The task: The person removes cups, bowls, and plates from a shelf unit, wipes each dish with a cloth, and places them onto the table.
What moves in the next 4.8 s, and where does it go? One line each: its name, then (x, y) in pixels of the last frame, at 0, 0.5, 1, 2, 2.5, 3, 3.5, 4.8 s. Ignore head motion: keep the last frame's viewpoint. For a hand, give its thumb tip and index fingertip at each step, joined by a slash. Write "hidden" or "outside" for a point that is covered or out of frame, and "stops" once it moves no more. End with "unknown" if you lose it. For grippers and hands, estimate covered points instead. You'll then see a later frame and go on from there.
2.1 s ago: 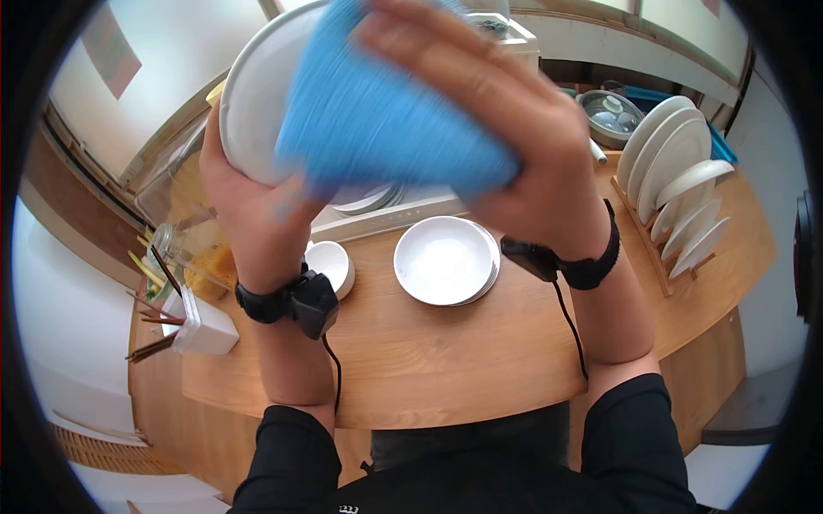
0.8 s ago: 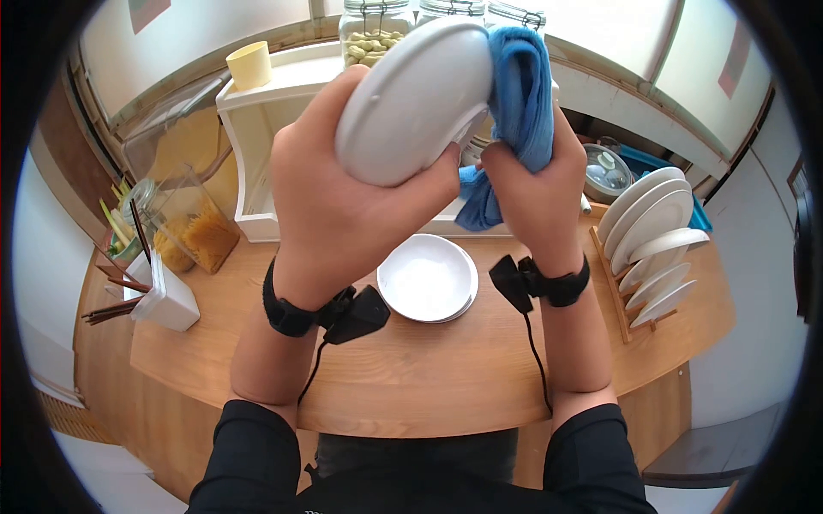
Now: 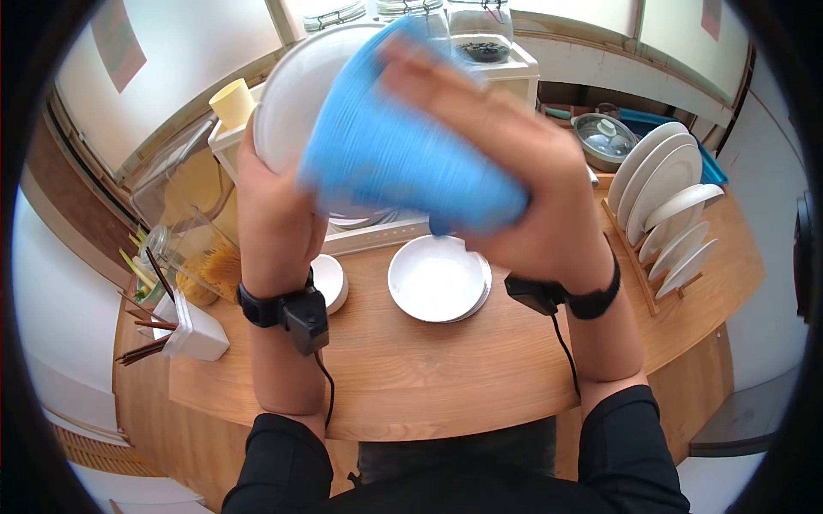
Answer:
shallow white bowl: (347, 113) (364, 107) (365, 123) (376, 115) (338, 119) (371, 203) (440, 144) (358, 181)
blue cloth: (405, 141) (374, 186) (418, 152) (380, 157) (403, 190) (430, 205) (531, 80) (456, 130)
left hand: (321, 138)/(304, 90) (344, 146)/(301, 113) (392, 172)/(342, 123) (255, 113)/(335, 86) (230, 105)/(295, 72) (306, 101)/(367, 103) (288, 96)/(388, 84) (252, 114)/(340, 108)
right hand: (432, 180)/(390, 91) (409, 208)/(348, 164) (429, 183)/(402, 105) (410, 190)/(362, 139) (418, 237)/(369, 184) (400, 222)/(386, 186) (494, 103)/(511, 56) (444, 162)/(398, 86)

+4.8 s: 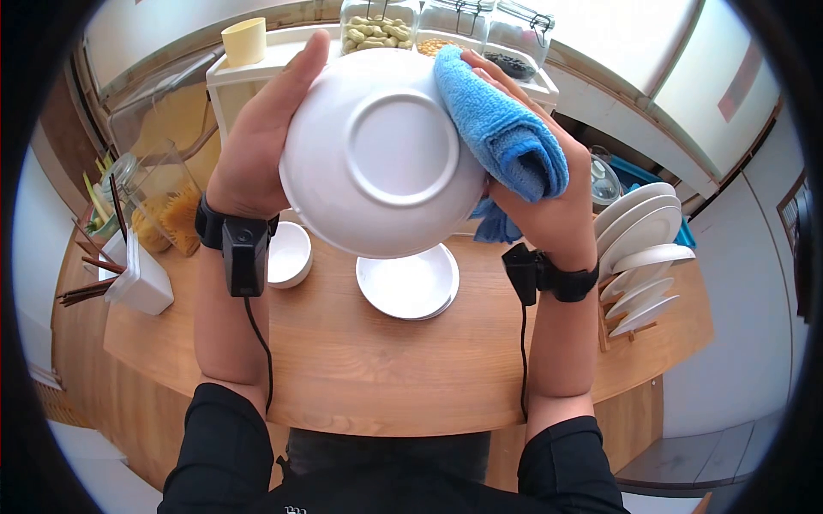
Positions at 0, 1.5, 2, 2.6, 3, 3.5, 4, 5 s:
shallow white bowl: (386, 154) (406, 171) (420, 98) (367, 80) (401, 132) (413, 153) (465, 136) (439, 181)
blue cloth: (504, 135) (550, 132) (401, 199) (455, 159) (481, 148) (495, 142) (532, 144) (484, 148)
left hand: (291, 46)/(388, 72) (327, 43)/(378, 82) (338, 32)/(397, 62) (271, 8)/(345, 25) (448, 150)/(421, 124) (445, 176)/(434, 152) (455, 186)/(434, 161) (446, 194)/(452, 142)
right hand: (476, 162)/(466, 72) (522, 182)/(513, 117) (429, 229)/(395, 171) (433, 208)/(437, 110) (490, 156)/(507, 59) (474, 157)/(502, 63) (520, 150)/(502, 130) (476, 181)/(489, 78)

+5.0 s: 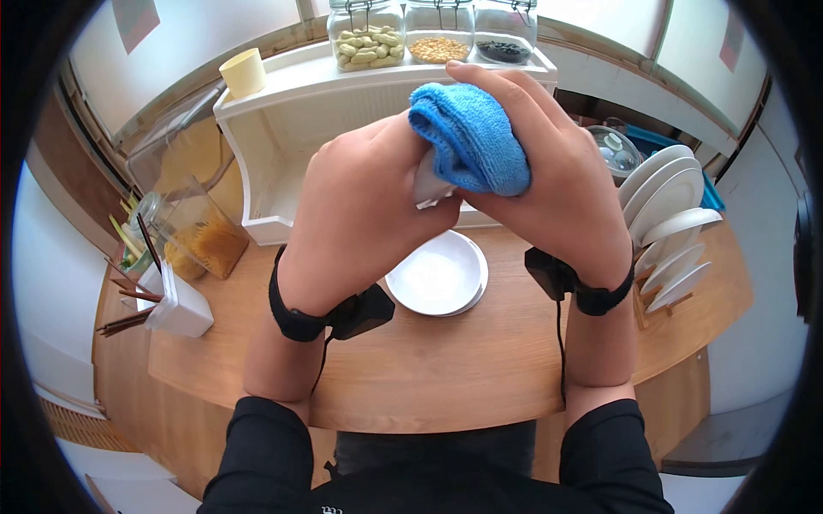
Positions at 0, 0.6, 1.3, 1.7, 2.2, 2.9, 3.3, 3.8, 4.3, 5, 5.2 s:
shallow white bowl: (435, 177) (456, 140) (490, 90) (433, 149) (457, 108) (446, 103) (450, 167) (440, 61) (369, 90) (375, 181) (388, 199)
blue cloth: (472, 139) (497, 104) (567, 96) (475, 123) (557, 108) (513, 155) (616, 212) (551, 121) (498, 145) (363, 214) (387, 195)
left hand: (446, 189)/(442, 138) (463, 169)/(419, 149) (473, 144)/(410, 57) (441, 159)/(427, 124) (456, 165)/(400, 125) (450, 159)/(419, 152) (463, 220)/(445, 235) (380, 92)/(368, 44) (306, 72)/(364, 56) (296, 152)/(377, 139) (336, 137)/(411, 147)
right hand: (473, 172)/(459, 70) (476, 170)/(490, 60) (507, 140)/(538, 49) (487, 136)/(497, 81) (463, 161)/(490, 74) (484, 130)/(520, 88) (556, 180)/(587, 123) (447, 153)/(480, 84) (504, 146)/(484, 90) (386, 226)/(341, 219) (402, 207)/(364, 189)

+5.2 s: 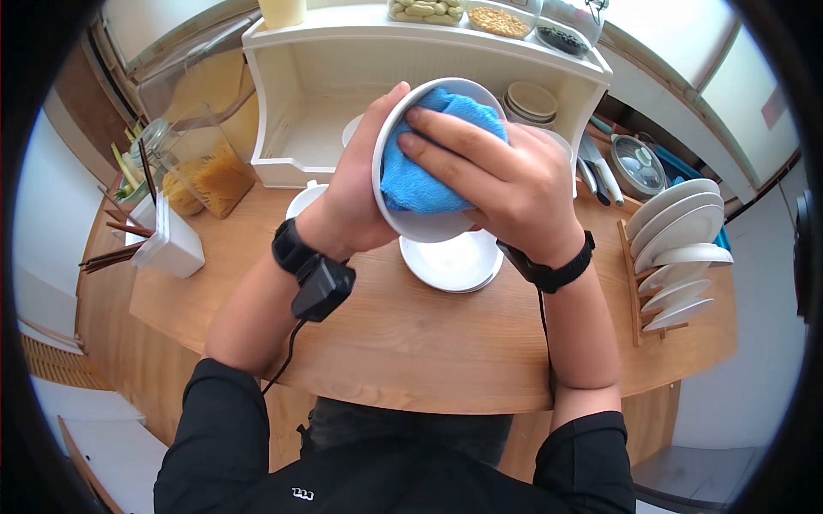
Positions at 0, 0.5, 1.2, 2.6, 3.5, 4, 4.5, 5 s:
shallow white bowl: (440, 159) (387, 115) (420, 128) (312, 307) (325, 333) stops
blue cloth: (437, 154) (406, 194) (436, 181) (558, 238) (520, 341) (511, 324) (526, 275) (576, 232)
left hand: (391, 80)/(470, 110) (287, 88)/(385, 64) (356, 96)/(410, 64) (291, 313)/(275, 283) (513, 297)/(510, 272) (508, 261)/(497, 238) (490, 231)/(476, 223) (427, 260)/(385, 237)
right hand: (449, 172)/(414, 142) (395, 213)/(379, 169) (419, 198)/(408, 153) (558, 233)/(554, 219) (507, 366)/(479, 316) (524, 367)/(483, 309) (531, 309)/(506, 272) (573, 250)/(564, 224)

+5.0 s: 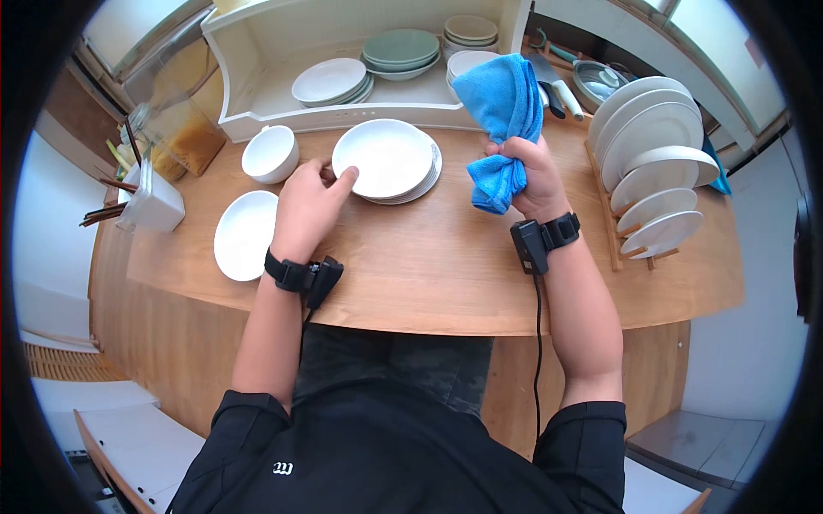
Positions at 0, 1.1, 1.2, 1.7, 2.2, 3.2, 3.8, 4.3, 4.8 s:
blue cloth: (503, 126) (393, 167) (393, 160) (233, 105) outside outside outside outside (377, 95)
shallow white bowl: (382, 158) (380, 148) (378, 142) (184, 48) (213, 12) (236, 26) (344, 56) (342, 19) outside
left hand: (352, 169)/(322, 159) (321, 135)/(374, 114) (303, 110)/(370, 99) (98, 110)/(151, 10) (108, 64)/outside (142, 8)/outside (291, 87)/(297, 18) (317, 64)/(304, 8) (307, 4)/outside
right hand: (501, 144)/(489, 120) (427, 188)/(382, 160) (427, 179)/(381, 154) (268, 148)/(206, 86) outside (354, 25)/outside (410, 21)/outside (426, 32)/outside (357, 29)/(330, 20)

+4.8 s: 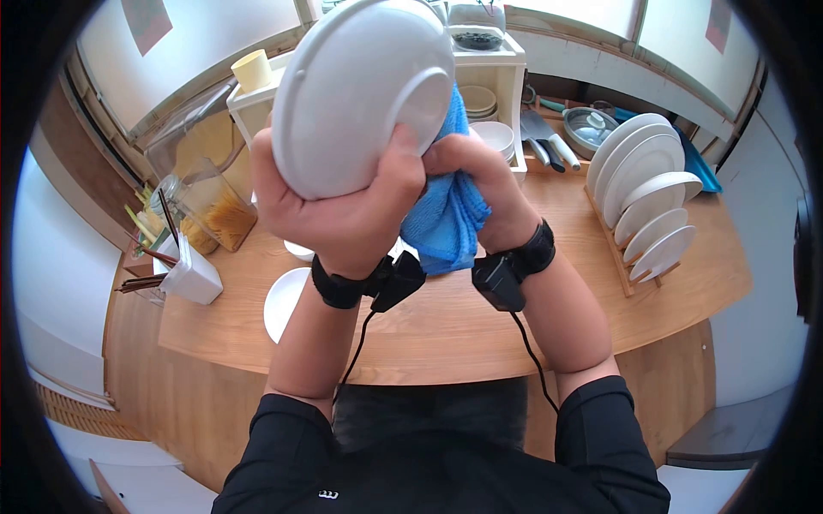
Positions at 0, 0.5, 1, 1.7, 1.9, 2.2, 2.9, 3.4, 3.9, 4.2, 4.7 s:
blue cloth: (446, 199) (481, 118) (445, 184) (413, 202) (434, 241) (413, 232) (490, 152) (395, 198) (455, 181) (470, 172) (408, 129)
shallow white bowl: (364, 98) (373, 148) (338, 143) (321, 151) (306, 192) (269, 234) (360, 180) (302, 192) (381, 78) (371, 89) (342, 110)
left hand: (401, 131)/(325, 88) (312, 150)/(328, 133) (174, 173)/(223, 144) (337, 385)/(309, 194) (299, 457)/(209, 292) (199, 397)/(222, 300) (194, 130)/(267, 106) (121, 240)/(219, 227) (265, 93)/(325, 57) (309, 106)/(364, 51) (398, 160)/(359, 106)
right hand: (429, 147)/(398, 132) (461, 165)/(454, 82) (391, 203)/(383, 142) (392, 183)/(410, 141) (413, 223)/(431, 192) (380, 242)/(409, 178) (428, 207)/(443, 123) (372, 238)/(387, 148) (468, 94)/(418, 98) (482, 64)/(426, 70) (405, 169)/(371, 115)

